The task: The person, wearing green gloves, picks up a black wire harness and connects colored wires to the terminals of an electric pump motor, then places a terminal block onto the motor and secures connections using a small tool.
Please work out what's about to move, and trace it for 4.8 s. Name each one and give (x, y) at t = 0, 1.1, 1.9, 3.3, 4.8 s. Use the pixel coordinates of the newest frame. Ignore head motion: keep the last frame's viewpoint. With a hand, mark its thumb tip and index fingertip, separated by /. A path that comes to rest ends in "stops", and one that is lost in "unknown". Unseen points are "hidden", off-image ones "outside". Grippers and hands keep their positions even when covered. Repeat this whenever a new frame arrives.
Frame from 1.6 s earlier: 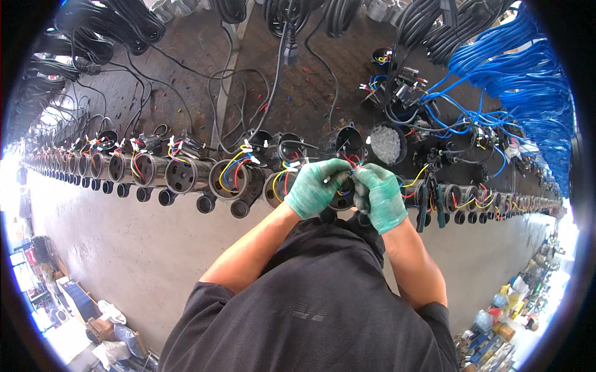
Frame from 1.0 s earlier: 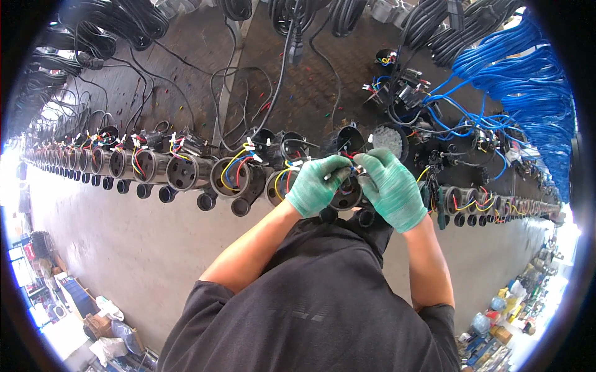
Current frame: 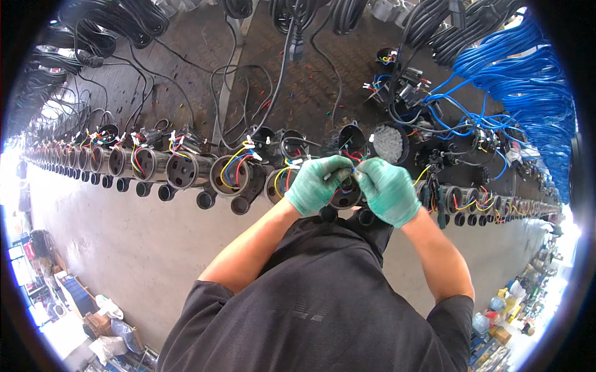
dark-handled crimping pliers: (433, 193) (433, 193) (433, 193) (430, 192) (361, 187)
right hand: (360, 175)/(360, 171) (386, 129)/(389, 129) (393, 139)/(394, 140) (432, 182)/(444, 164) (358, 217)/(360, 172)

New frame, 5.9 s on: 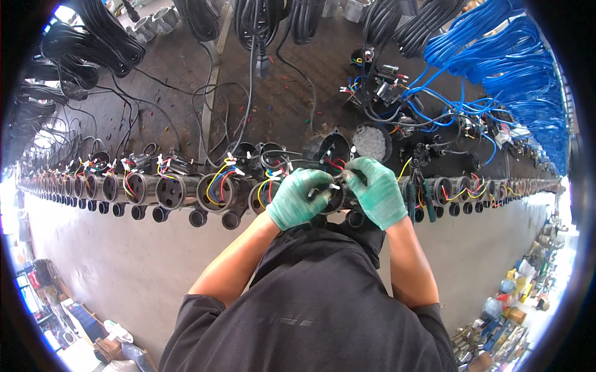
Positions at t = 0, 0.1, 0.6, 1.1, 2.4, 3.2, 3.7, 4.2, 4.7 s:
black motor end cap with wires: (334, 149) (334, 149) (324, 148) (330, 148) (327, 149) (320, 150) stops
left hand: (327, 195)/(331, 181) (332, 197)/(330, 179) (327, 178)/(332, 158) (323, 174)/(332, 164) (325, 180)/(335, 172) (327, 180)/(335, 171) (326, 188)/(335, 180) stops
right hand: (349, 175)/(352, 165) (348, 174)/(349, 169) (338, 174)/(340, 170) (338, 170)/(339, 171) (363, 195)/(368, 190) (354, 176)/(352, 170) (345, 180)/(347, 182) (354, 181)/(347, 174) (347, 177)/(345, 188)

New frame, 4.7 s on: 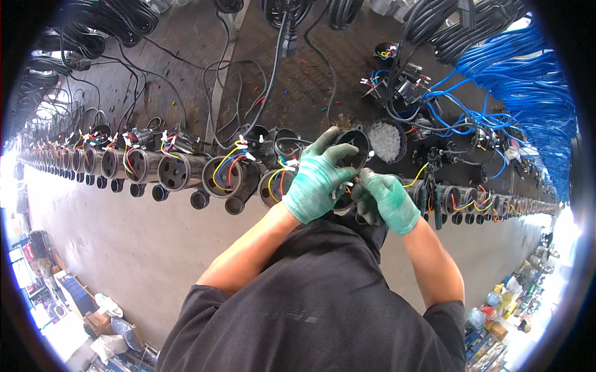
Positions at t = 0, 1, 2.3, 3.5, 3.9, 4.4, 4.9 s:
dark-handled crimping pliers: (432, 193) (432, 193) (432, 193) (432, 193) (431, 192) (423, 187) (369, 190)
right hand: (363, 175)/(359, 186) (368, 185)/(360, 177) (384, 146)/(385, 142) (361, 178)/(362, 170) (431, 182)/(439, 167) (411, 205)/(430, 168) (372, 212)/(376, 170)

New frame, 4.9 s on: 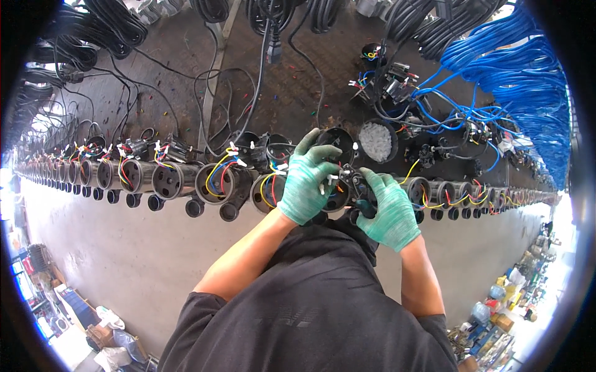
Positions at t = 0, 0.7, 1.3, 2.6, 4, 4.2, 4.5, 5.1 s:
dark-handled crimping pliers: (359, 190) (353, 188) (483, 182) (497, 217) stops
black bowl of clear wire caps: (377, 141) (377, 141) (377, 141) (377, 141) (377, 141) (377, 141) (373, 140) (365, 137)
black motor end cap with wires: (336, 147) (336, 147) (328, 143) (312, 142) hidden hidden (362, 161) (362, 161)
black motor end cap with cable harness: hidden hidden (388, 102) (382, 103) (467, 144) (475, 131) (418, 146) (344, 163)
left hand: (335, 176)/(338, 170) (330, 176)/(337, 168) (330, 163)/(330, 158) (318, 151)/(315, 143) (489, 132)/(480, 132) (507, 120)/(496, 116) (448, 118)/(414, 69) (357, 186)/(355, 160)
right hand: (365, 211)/(367, 170) (358, 209)/(358, 167) (467, 186)/(481, 167) (386, 126)/(383, 121) (429, 169)/(418, 154) (415, 150)/(409, 148) (433, 105)/(424, 100) (392, 142)/(381, 134)

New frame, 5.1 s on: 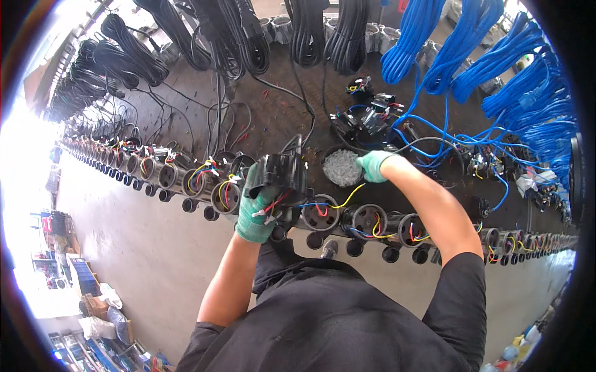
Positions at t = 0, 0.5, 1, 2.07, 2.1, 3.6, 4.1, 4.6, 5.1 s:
black bowl of clear wire caps: (343, 167) (366, 182) stops
black motor end cap with cable harness: (280, 179) (317, 183) (327, 186) (316, 195) (315, 191) (303, 163) (308, 178) (317, 179) (315, 165)
left hand: (289, 200)/(287, 176) (306, 182)/(306, 166) (309, 178)/(315, 176) (305, 185)/(323, 184) (304, 185)/(323, 184) (300, 168)/(299, 167) (305, 172)/(305, 162) (317, 173)/(321, 170) (300, 162)/(301, 157)
right hand: (369, 173)/(361, 166) (389, 188)/(391, 187) (328, 213)/(322, 190) (335, 210)/(338, 206) (339, 206)/(343, 205) (327, 194)/(331, 192) (329, 168)/(320, 162) (334, 167)/(321, 161) (375, 179)/(366, 169)

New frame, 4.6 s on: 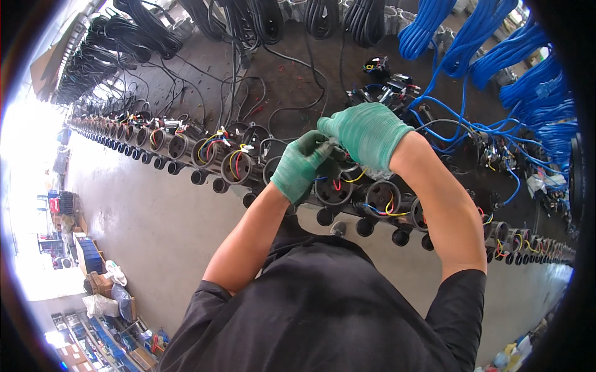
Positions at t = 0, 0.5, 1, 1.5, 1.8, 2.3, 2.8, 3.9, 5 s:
black motor end cap with cable harness: (332, 152) (330, 139) (352, 143) (354, 149) (357, 150) (357, 149) (358, 152) (358, 151) (348, 147)
left hand: (331, 145)/(336, 143) (314, 134)/(316, 129) (346, 162)/(347, 157) (351, 169)/(353, 164) (350, 173)/(354, 169) (345, 177)/(349, 170) (347, 179)/(352, 172) (348, 178)/(352, 170) (344, 165)/(345, 161)
right hand: (350, 139)/(336, 132) (389, 157)/(380, 147) (367, 175)/(360, 168) (370, 167)/(365, 162) (360, 173)/(362, 171) (362, 173)/(359, 167) (357, 179)/(353, 181) (362, 178)/(356, 170) (387, 155)/(386, 153)

